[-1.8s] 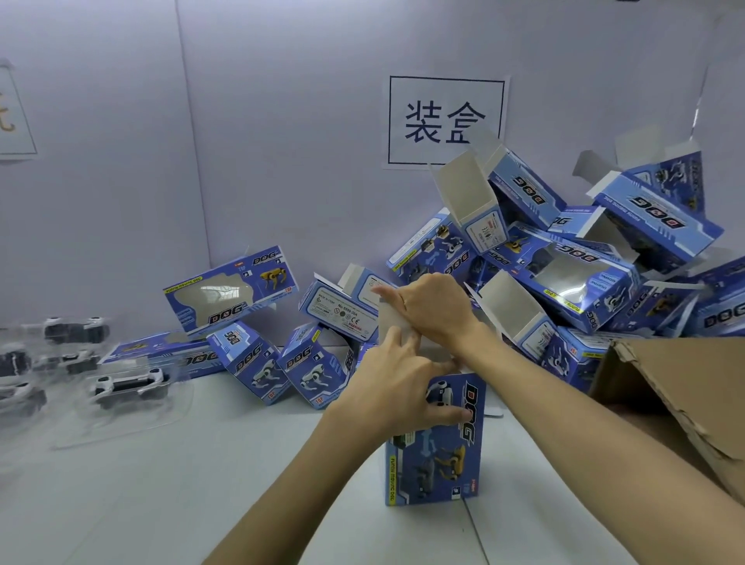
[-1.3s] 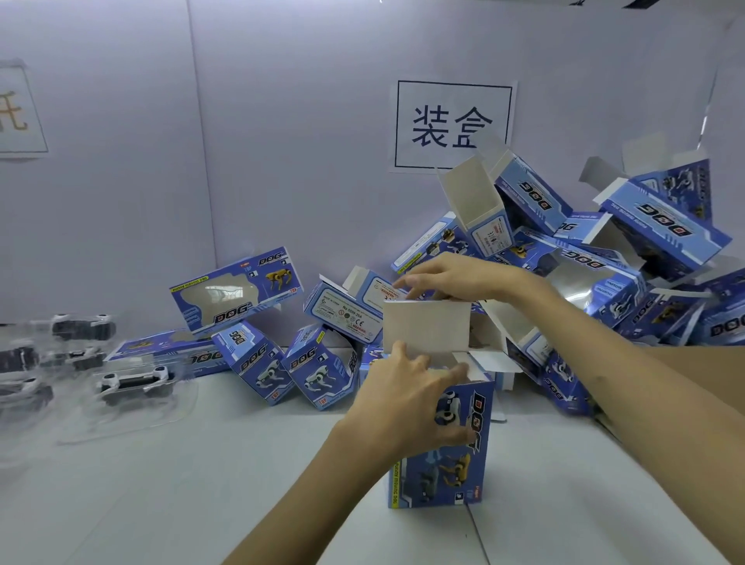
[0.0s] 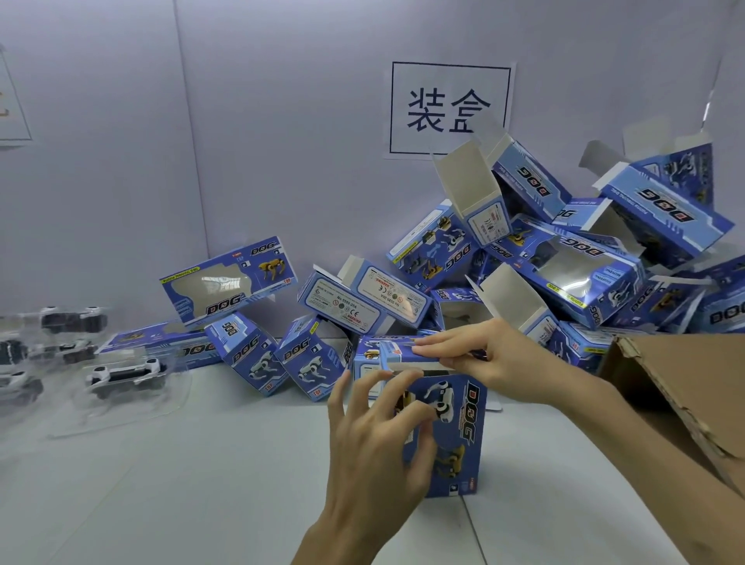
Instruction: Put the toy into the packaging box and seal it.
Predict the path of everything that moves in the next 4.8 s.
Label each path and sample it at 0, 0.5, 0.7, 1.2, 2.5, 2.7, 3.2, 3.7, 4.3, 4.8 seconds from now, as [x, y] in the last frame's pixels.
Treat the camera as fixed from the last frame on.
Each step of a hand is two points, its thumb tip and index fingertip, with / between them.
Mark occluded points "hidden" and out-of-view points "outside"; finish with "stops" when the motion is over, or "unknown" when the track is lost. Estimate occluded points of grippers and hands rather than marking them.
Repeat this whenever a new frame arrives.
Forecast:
left hand: [433, 425]/[434, 423] [426, 429]/[428, 427] [425, 445]/[427, 440] [439, 391]/[364, 343] [488, 414]/[375, 363] [487, 416]/[405, 355] [477, 412]/[448, 367] [417, 378]/[418, 353] [422, 378]/[429, 343] [422, 376]/[428, 353]
right hand: [442, 359]/[411, 346] [438, 359]/[413, 348] [437, 359]/[411, 348] [407, 352]/[414, 354] [448, 350]/[423, 342] [459, 357]/[446, 347] [457, 361]/[451, 362] [457, 385]/[450, 360] [463, 388]/[451, 358] [456, 386]/[450, 365]

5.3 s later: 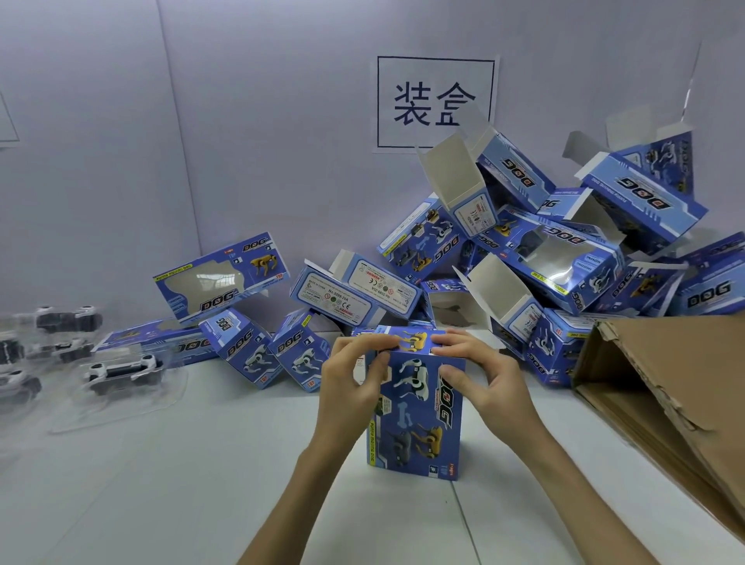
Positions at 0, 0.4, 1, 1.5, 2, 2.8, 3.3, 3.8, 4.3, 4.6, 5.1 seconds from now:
blue DOG toy box: [414, 405] [421, 405] [394, 378] [403, 360] outside hidden hidden hidden hidden hidden hidden
blue DOG toy box: [360, 350] [360, 350] [360, 350] [360, 350] [360, 350] [392, 369] [358, 334] [369, 369] [365, 371] [370, 367] [398, 343]
left hand: [388, 353]/[395, 335] [411, 419]/[394, 384] [383, 416]/[357, 358] [362, 405]/[325, 347] [381, 411]/[362, 375] [384, 415]/[376, 406] [329, 361]/[370, 373] [316, 365]/[367, 388] [336, 377]/[352, 371] [339, 391]/[350, 380] [193, 383]/[174, 345]
right hand: [443, 368]/[435, 349] [456, 362]/[445, 359] [468, 355]/[437, 368] [466, 366]/[442, 363] [562, 345]/[573, 332] [444, 369]/[449, 378] [432, 380]/[403, 354] [436, 382]/[407, 372] [413, 369]/[407, 374] [423, 388]/[429, 378] [460, 358]/[445, 380]

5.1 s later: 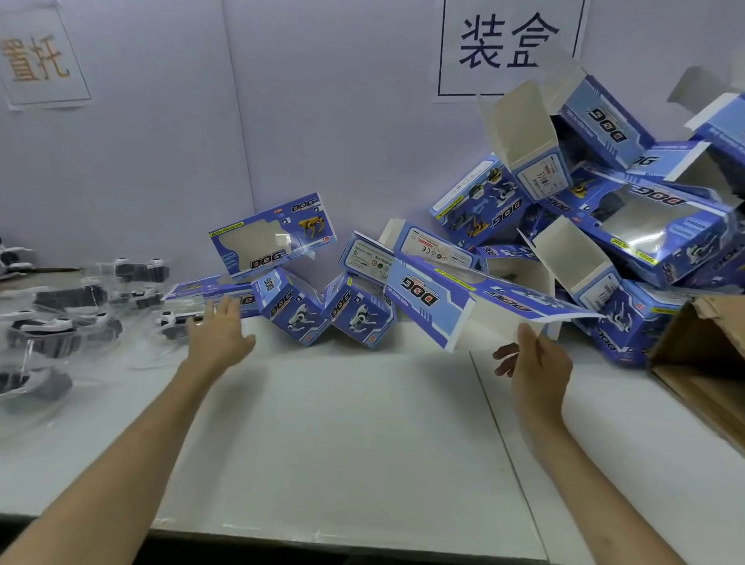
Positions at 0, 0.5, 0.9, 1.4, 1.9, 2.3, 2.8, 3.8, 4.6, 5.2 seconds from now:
blue DOG toy box: [466, 303] [464, 302] [477, 293] [487, 287] [432, 333] [379, 294] [374, 296] [376, 302] [346, 291] [354, 289]
robot dog toy in clear plastic tray: [180, 325] [226, 363] [434, 395] [481, 393] [481, 393] [473, 387] [559, 353] [499, 397] [426, 425] [530, 315]
left hand: [251, 334]/[233, 297] [273, 370]/[265, 364] [496, 450]/[480, 421] [366, 297]/[395, 318] [374, 318]/[397, 335] [343, 314]/[365, 313] [336, 318]/[363, 313] [340, 320]/[353, 319] [314, 317]/[346, 312] [320, 321]/[345, 315]
right hand: [523, 327]/[504, 349] [524, 326]/[507, 347] [531, 327]/[507, 354] [541, 318]/[519, 345] [483, 346]/[482, 347] [447, 442]/[482, 381] [544, 407]/[577, 367] [487, 496]/[493, 431] [466, 466]/[478, 403] [558, 372]/[595, 369]

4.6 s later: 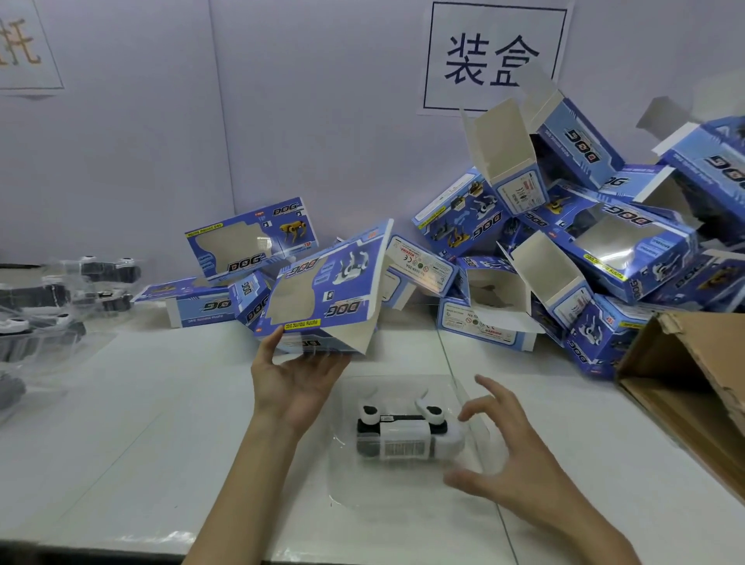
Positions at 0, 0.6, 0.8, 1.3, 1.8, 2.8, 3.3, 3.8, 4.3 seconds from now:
blue DOG toy box: [326, 298] [334, 297] [339, 294] [351, 307] [366, 313] [418, 319] [439, 375] [433, 396] [433, 394]
robot dog toy in clear plastic tray: [403, 436] [507, 328] [469, 327] [444, 341] [436, 354] [425, 323] [435, 331] stops
left hand: [293, 324]/[326, 319] [298, 328]/[324, 322] [305, 327]/[329, 324] [306, 324]/[331, 318] [317, 327]/[331, 332] [354, 331]/[350, 311] [401, 366]/[387, 331] [421, 394]/[402, 350] [424, 393]/[403, 353]
right hand: [442, 478]/[455, 414] [533, 384]/[568, 382] [478, 379]/[510, 374] [443, 406]/[456, 360] [431, 399]/[482, 328] [473, 312]/[484, 306] [485, 294]/[478, 300] [449, 343]/[459, 316] [495, 241]/[471, 243]

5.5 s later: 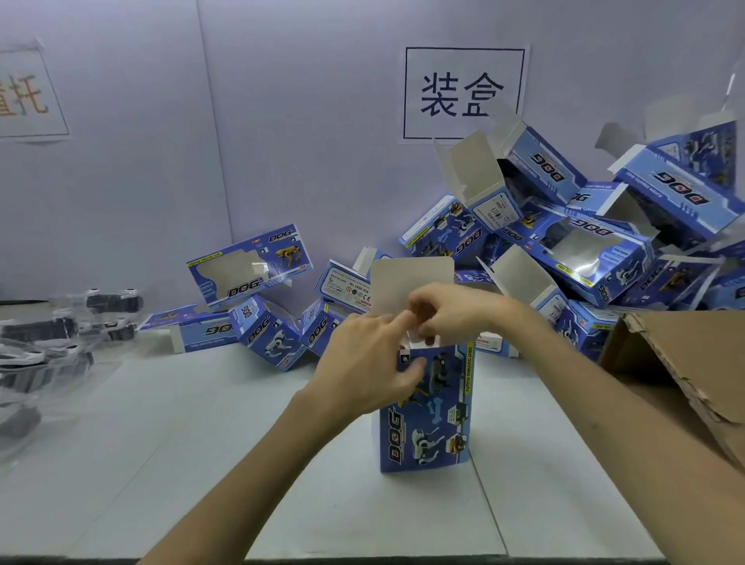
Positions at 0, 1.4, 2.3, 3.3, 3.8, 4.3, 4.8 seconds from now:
left hand: [428, 355]/[417, 328] [486, 385]/[445, 328] [472, 398]/[454, 323] [466, 400]/[450, 323] [456, 395]/[449, 322] [440, 378]/[441, 332] [414, 398]/[415, 345]
right hand: [419, 328]/[410, 328] [463, 339]/[460, 307] [360, 236]/[383, 251] [363, 252]/[403, 285] [402, 264]/[407, 286] [412, 329]/[386, 316] [413, 328]/[386, 314]

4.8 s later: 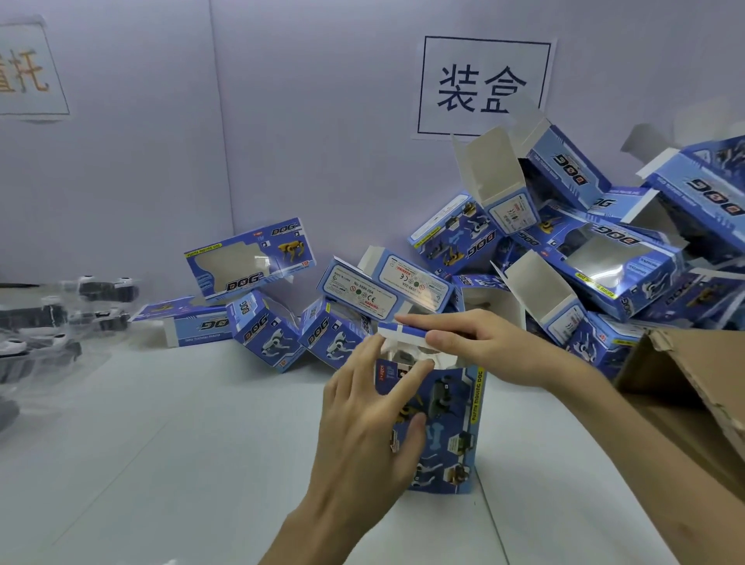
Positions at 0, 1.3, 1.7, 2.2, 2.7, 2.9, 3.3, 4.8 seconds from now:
left hand: [421, 416]/[425, 357] [397, 409]/[407, 353] [402, 414]/[410, 358] [395, 410]/[403, 349] [445, 386]/[455, 357] [443, 384]/[462, 358] [441, 377]/[452, 342] [408, 363]/[415, 342]
right hand: [424, 338]/[394, 320] [405, 345]/[390, 330] [398, 344]/[391, 331] [433, 354]/[395, 332] [463, 346]/[456, 342] [465, 350]/[453, 346] [470, 382]/[458, 343] [467, 376]/[456, 358]

